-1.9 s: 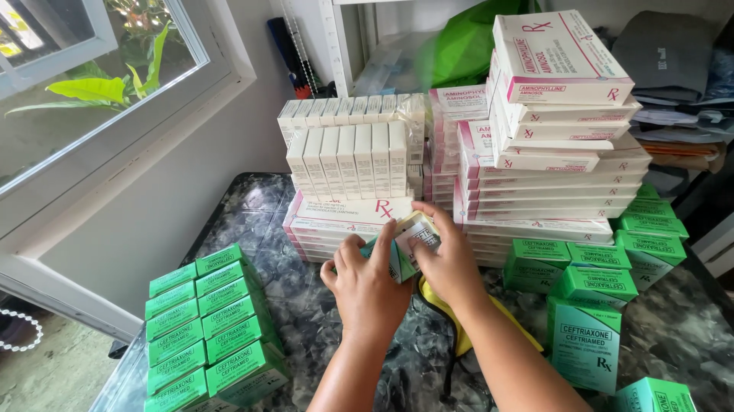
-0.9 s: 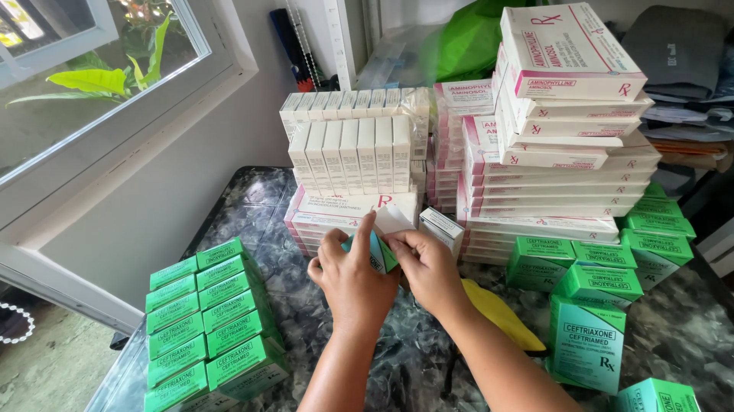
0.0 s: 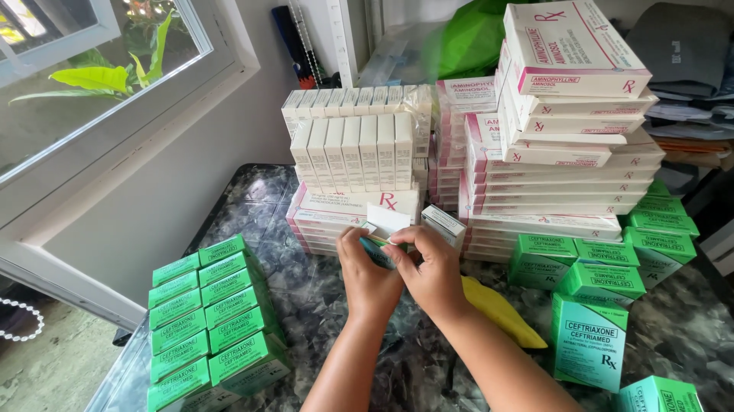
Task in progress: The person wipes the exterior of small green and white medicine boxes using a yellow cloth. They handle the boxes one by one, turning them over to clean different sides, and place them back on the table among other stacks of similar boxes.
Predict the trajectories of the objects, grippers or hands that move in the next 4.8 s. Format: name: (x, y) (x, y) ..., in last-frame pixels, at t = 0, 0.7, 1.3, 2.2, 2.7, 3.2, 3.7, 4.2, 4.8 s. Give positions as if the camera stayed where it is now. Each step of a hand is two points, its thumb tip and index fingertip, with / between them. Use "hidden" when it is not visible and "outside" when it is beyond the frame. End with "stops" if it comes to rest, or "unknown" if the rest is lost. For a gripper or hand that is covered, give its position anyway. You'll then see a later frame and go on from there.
green Ceftriaxone medicine box: (382, 245) (393, 262) (386, 262) (387, 268) (383, 265) (304, 277) (264, 242) (252, 239) (254, 241)
left hand: (398, 245)/(363, 231) (386, 275)/(384, 250) (373, 263)/(369, 241) (374, 266)/(375, 259) (377, 274)/(377, 256) (333, 304)/(315, 266) (268, 258)/(266, 239) (253, 240)/(255, 216) (254, 240)/(256, 219)
right hand: (385, 249)/(395, 241) (402, 245)/(399, 236) (398, 257)/(399, 252) (403, 267)/(404, 263) (393, 276)/(400, 262) (330, 277)/(314, 257) (274, 238)/(266, 228) (260, 238)/(260, 223) (266, 238)/(263, 225)

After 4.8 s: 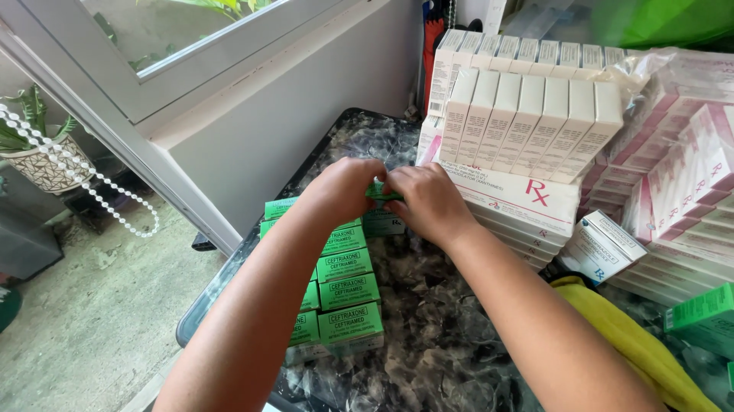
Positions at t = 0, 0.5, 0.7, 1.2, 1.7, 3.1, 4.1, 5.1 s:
green Ceftriaxone medicine box: (383, 208) (424, 229) (420, 255) stops
green Ceftriaxone medicine box: outside outside outside outside outside (595, 364) (595, 365) (547, 366)
yellow cloth with dark trim: (619, 338) (619, 338) (619, 338) (566, 337) (518, 314) (531, 307) (535, 312) (526, 296)
left hand: (376, 204)/(384, 181) (409, 224)/(416, 201) (467, 254)/(465, 244) (609, 344)/(632, 330) outside/(714, 378) (566, 356)/(562, 338) (575, 362)/(568, 335) (519, 315)/(517, 285)
right hand: (389, 206)/(391, 191) (434, 222)/(434, 214) (485, 256)/(494, 253) (577, 373)/(588, 349) (537, 389)/(558, 342) (563, 377)/(564, 352) (571, 362)/(569, 327) (571, 348)/(597, 313)

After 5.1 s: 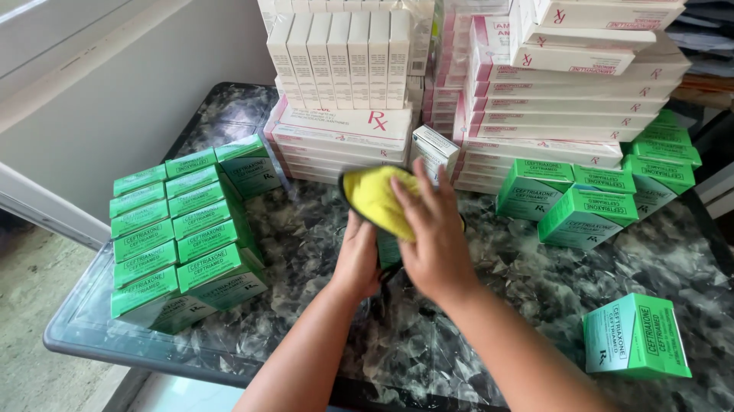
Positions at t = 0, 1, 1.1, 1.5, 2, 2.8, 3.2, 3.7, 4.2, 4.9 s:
green Ceftriaxone medicine box: (390, 240) (374, 233) (393, 229) (370, 229) (370, 228) (370, 225) (369, 231) (366, 229) (363, 220) (375, 234)
yellow cloth with dark trim: (390, 204) (395, 210) (417, 212) (395, 213) (392, 213) (390, 225) (388, 220) (384, 230) (376, 239) (400, 232)
left hand: (372, 212)/(374, 192) (367, 211)/(365, 191) (385, 215)/(383, 198) (364, 208)/(363, 191) (362, 210)/(359, 188) (342, 201)/(368, 202) (351, 203)/(374, 213) (347, 201)/(375, 201) (342, 200)/(380, 211) (355, 205)/(388, 205)
right hand: (398, 218)/(397, 177) (394, 222)/(394, 177) (418, 214)/(435, 168) (385, 228)/(397, 181) (371, 232)/(380, 184) (362, 266)/(384, 198) (375, 280)/(386, 188) (372, 264)/(381, 206) (369, 270)/(371, 231) (370, 282)/(395, 195)

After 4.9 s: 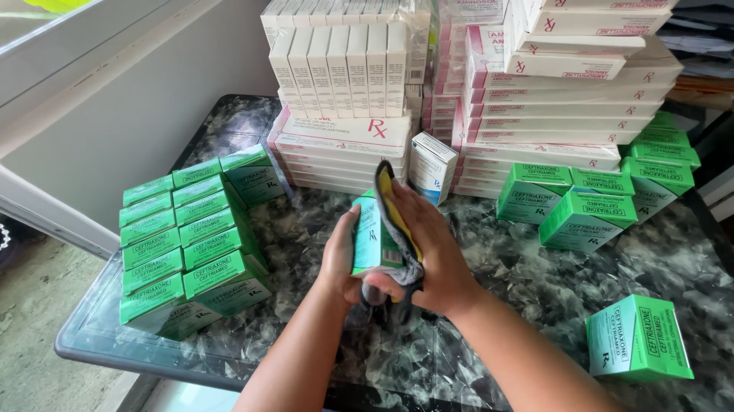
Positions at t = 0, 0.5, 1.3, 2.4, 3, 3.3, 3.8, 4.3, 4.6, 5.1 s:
green Ceftriaxone medicine box: (375, 235) (372, 223) (393, 231) (359, 225) (356, 222) (364, 230) (368, 230) (369, 212) (373, 217) hidden
yellow cloth with dark trim: (397, 231) (373, 243) (395, 257) (375, 227) (380, 230) (382, 227) (385, 239) (390, 250) (398, 244) (396, 254)
left hand: (354, 207)/(388, 207) (348, 211)/(382, 212) (367, 215)/(403, 209) (341, 205)/(351, 187) (342, 204)/(349, 193) (349, 206)/(356, 196) (345, 215)/(357, 197) (353, 208)/(355, 194) (377, 217)/(374, 194) (396, 244)/(367, 191)
right hand: (368, 281)/(392, 195) (364, 276)/(367, 230) (388, 296)/(392, 239) (365, 263)/(367, 196) (377, 257)/(371, 204) (363, 272)/(374, 187) (363, 269)/(372, 198) (396, 221)/(400, 203) (378, 235)/(386, 193) (374, 237)/(391, 188)

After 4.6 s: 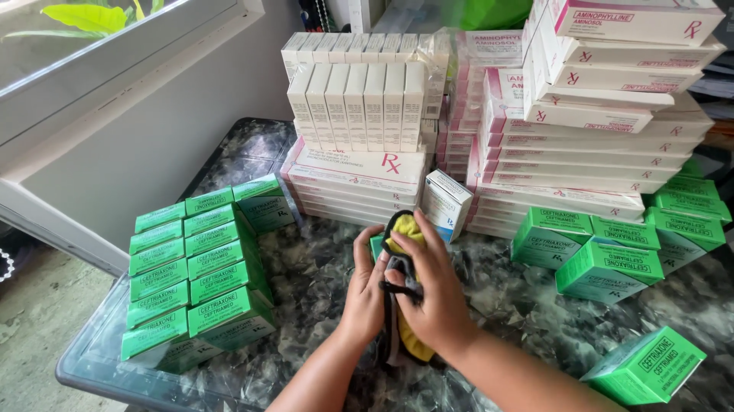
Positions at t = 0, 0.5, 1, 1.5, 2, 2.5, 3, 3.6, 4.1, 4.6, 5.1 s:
green Ceftriaxone medicine box: (381, 253) hidden hidden hidden hidden (405, 220) (409, 151) (387, 159) (393, 176) (396, 177) (403, 171)
yellow cloth with dark trim: (405, 286) (402, 296) (405, 293) (405, 296) (408, 290) (415, 261) (441, 210) (425, 195) (421, 208) (434, 203) (439, 200)
left hand: (385, 253)/(382, 229) (403, 280)/(376, 224) (386, 253)/(388, 237) (396, 261)/(388, 242) (392, 266)/(384, 240) (397, 241)/(387, 217) (414, 148)/(399, 125) (360, 142)/(362, 130) (371, 147)/(372, 133) (377, 147)/(382, 135) (384, 150)/(386, 142)
right hand: (385, 274)/(395, 233) (380, 277)/(400, 227) (405, 252)/(412, 221) (397, 274)/(399, 231) (396, 263)/(401, 227) (410, 235)/(415, 185) (445, 144)/(458, 105) (416, 201)/(423, 140) (390, 231)/(425, 121) (393, 227)/(426, 116) (410, 226)/(425, 137)

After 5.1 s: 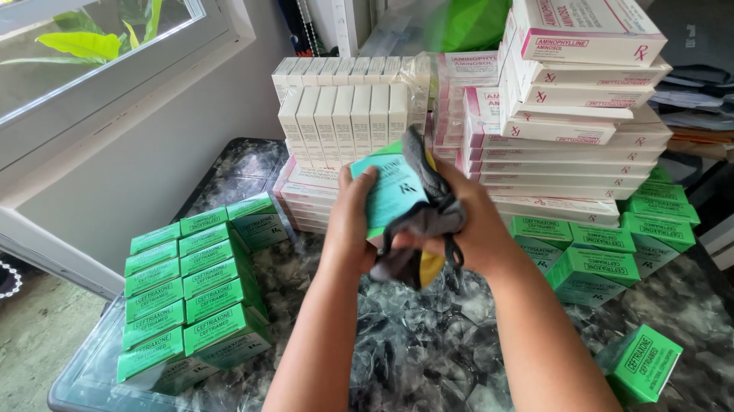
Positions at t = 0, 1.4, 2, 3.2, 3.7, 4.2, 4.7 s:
green Ceftriaxone medicine box: (389, 190) (348, 182) (383, 188) (352, 194) (380, 224) (394, 226) (395, 210)
yellow cloth with dark trim: (422, 219) (371, 246) (412, 251) (406, 237) (429, 239) (439, 237) (421, 244)
left hand: (370, 172)/(372, 164) (324, 160)/(330, 151) (371, 168)/(367, 150) (318, 165)/(345, 161) (362, 175)/(385, 169) (379, 182)/(386, 173) (416, 226)/(394, 164)
right hand: (396, 244)/(407, 160) (357, 242)/(363, 177) (423, 185)/(411, 178) (385, 249)/(379, 188) (408, 232)/(416, 168) (444, 177)/(416, 170) (420, 195)/(410, 181)

